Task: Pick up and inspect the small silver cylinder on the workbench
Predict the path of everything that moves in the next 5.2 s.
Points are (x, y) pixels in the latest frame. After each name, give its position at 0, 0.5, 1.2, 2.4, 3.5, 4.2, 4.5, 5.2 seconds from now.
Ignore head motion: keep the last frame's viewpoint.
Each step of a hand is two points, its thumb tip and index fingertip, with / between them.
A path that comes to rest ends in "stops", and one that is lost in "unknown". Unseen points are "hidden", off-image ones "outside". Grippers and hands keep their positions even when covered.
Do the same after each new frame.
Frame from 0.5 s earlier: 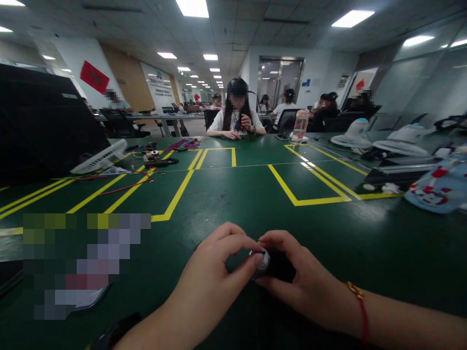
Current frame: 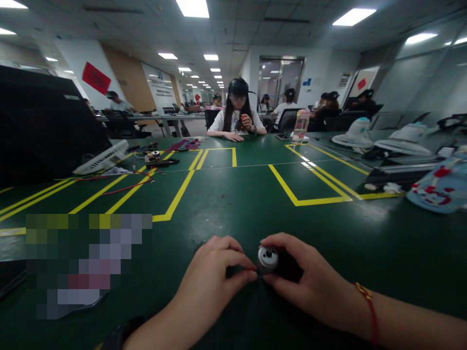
small silver cylinder: (267, 261) (382, 203) (387, 211) (387, 211) (250, 272) (252, 272) (240, 246) (249, 260)
left hand: (254, 273)/(257, 274) (205, 263)/(210, 264) (204, 266)/(210, 273) (206, 266)/(211, 278) (246, 283)/(254, 257) (253, 283)/(254, 257) (243, 261)/(239, 243) (242, 252)/(272, 291)
right hand: (272, 282)/(261, 249) (369, 204)/(382, 195) (260, 267)/(258, 260) (400, 202)/(405, 194) (257, 251)/(249, 259) (261, 246)/(252, 267) (269, 243)/(255, 234) (261, 242)/(246, 236)

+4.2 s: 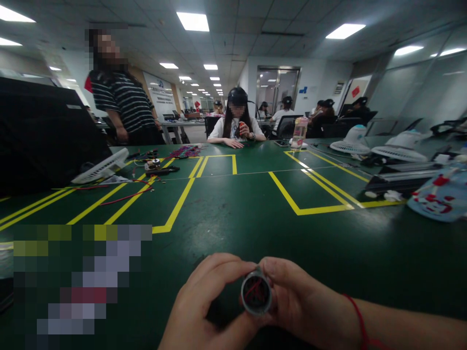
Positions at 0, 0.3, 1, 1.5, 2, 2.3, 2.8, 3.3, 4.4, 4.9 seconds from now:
small silver cylinder: (257, 292) (244, 263) (254, 279) (248, 281) (257, 278) (258, 271) (269, 268) (329, 230) (383, 221) (383, 221)
tiny black ring nut: hidden hidden hidden (260, 260) (258, 262) (257, 263) (257, 272) (257, 281) hidden hidden
left hand: (258, 303)/(259, 275) (247, 279)/(243, 258) (246, 270)/(278, 312) (259, 302)/(242, 289) (250, 305)/(250, 278) (249, 272)/(256, 255) (247, 270)/(253, 274) (220, 271)/(229, 271) (207, 275)/(211, 283) (206, 277)/(210, 287)
right hand: (265, 262)/(257, 285) (274, 260)/(258, 248) (266, 259)/(249, 250) (272, 287)/(257, 254) (268, 291)/(254, 268) (264, 290)/(255, 243) (271, 283)/(264, 263) (322, 236)/(327, 220) unknown

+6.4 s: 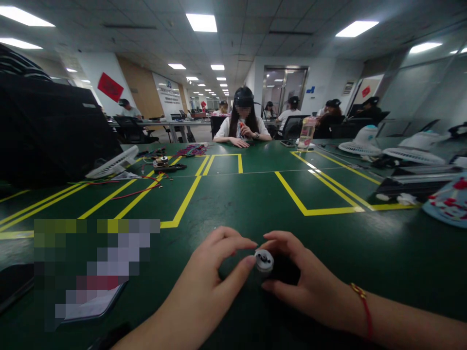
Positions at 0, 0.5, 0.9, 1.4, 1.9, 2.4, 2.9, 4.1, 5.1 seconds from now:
small silver cylinder: (263, 264) (274, 266) (371, 218) (400, 225) (400, 225) (400, 225) (400, 225) (262, 264) (299, 241)
tiny black ring nut: (263, 258) (262, 267) (261, 275) (261, 275) (347, 241) (410, 216) hidden (263, 257) (263, 275)
left hand: (249, 258)/(258, 253) (257, 274)/(259, 275) (223, 263)/(227, 262) (207, 257)/(212, 264) (200, 253)/(209, 265) (197, 254)/(207, 267) (199, 254)/(208, 269) (258, 261)/(267, 257) (240, 262)/(247, 255)
right hand: (270, 288)/(265, 239) (276, 284)/(267, 258) (360, 220)/(368, 210) (315, 261)/(305, 234) (370, 207)/(369, 204) (416, 212)/(421, 215) (412, 215)/(417, 214) (266, 286)/(261, 246) (303, 249)/(298, 221)

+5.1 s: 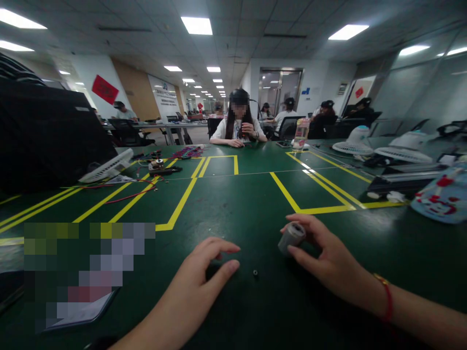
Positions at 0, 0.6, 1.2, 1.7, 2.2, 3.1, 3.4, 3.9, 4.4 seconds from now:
small silver cylinder: (291, 239) (380, 221) (380, 221) (380, 221) (380, 221) (262, 260) (274, 259) (335, 224) hidden
tiny black ring nut: (255, 274) (255, 274) hidden hidden hidden (262, 250) (261, 258) (259, 271) (259, 271)
left hand: (234, 262)/(241, 254) (205, 263)/(210, 266) (209, 271)/(215, 279) (208, 272)/(212, 280) (207, 272)/(212, 283) (260, 251)/(269, 251) (254, 262)/(258, 261) (218, 264)/(225, 263) (209, 265)/(216, 271)
right hand: (295, 247)/(290, 220) (316, 247)/(310, 223) (380, 205)/(383, 203) (389, 207)/(393, 209) (386, 215)/(387, 208) (264, 278)/(258, 245) (275, 273)/(266, 248) (332, 229)/(336, 211) (335, 234)/(339, 209)

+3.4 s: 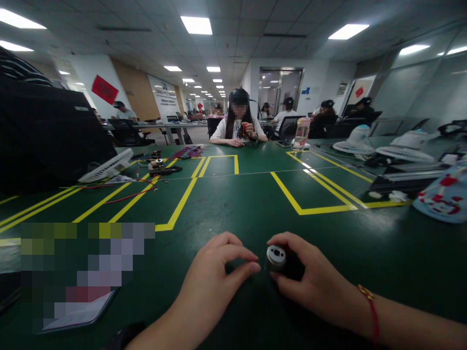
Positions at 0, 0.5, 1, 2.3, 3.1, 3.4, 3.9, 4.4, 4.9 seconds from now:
small silver cylinder: (275, 260) (337, 224) hidden (381, 216) (360, 212) (265, 260) (261, 261) (273, 262) (340, 214)
tiny black ring nut: (262, 258) (260, 271) (260, 271) hidden hidden hidden (261, 245) (260, 260) (260, 274)
left hand: (255, 262)/(259, 262) (219, 265)/(225, 263) (210, 266)/(217, 272) (209, 272)/(215, 281) (211, 272)/(218, 280) (212, 272)/(218, 281) (258, 245)/(266, 252) (259, 265)/(262, 266) (216, 266)/(222, 267)
right hand: (277, 274)/(267, 248) (333, 229)/(337, 210) (337, 234)/(340, 209) (391, 200)/(395, 204) (359, 211)/(363, 202) (276, 268)/(269, 244) (263, 280)/(258, 241) (277, 279)/(264, 251) (338, 215)/(338, 199)

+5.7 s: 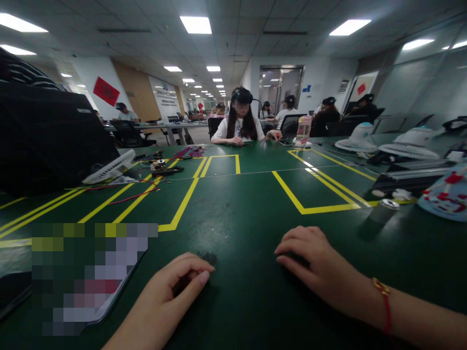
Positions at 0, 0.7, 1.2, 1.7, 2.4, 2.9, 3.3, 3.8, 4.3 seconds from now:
small silver cylinder: (384, 213) (384, 213) (384, 213) (381, 212) (264, 262) (276, 263) (305, 234) (381, 216) (381, 216)
tiny black ring nut: hidden hidden hidden hidden (264, 253) (262, 264) (261, 274) (261, 274) (277, 257)
left hand: (209, 270)/(216, 275) (211, 270)/(216, 273) (211, 272)/(216, 277) (215, 274)/(220, 281) (232, 267)/(241, 262) (255, 256)/(260, 256) (245, 272)/(250, 258) (214, 271)/(222, 274) (216, 278)/(224, 281)
right hand: (285, 256)/(280, 253) (390, 199)/(398, 200) (392, 199)/(395, 197) (383, 203)/(388, 200) (269, 279)/(264, 237) (277, 276)/(266, 250) (304, 242)/(306, 220) (347, 217)/(360, 194) (272, 254)/(269, 262)

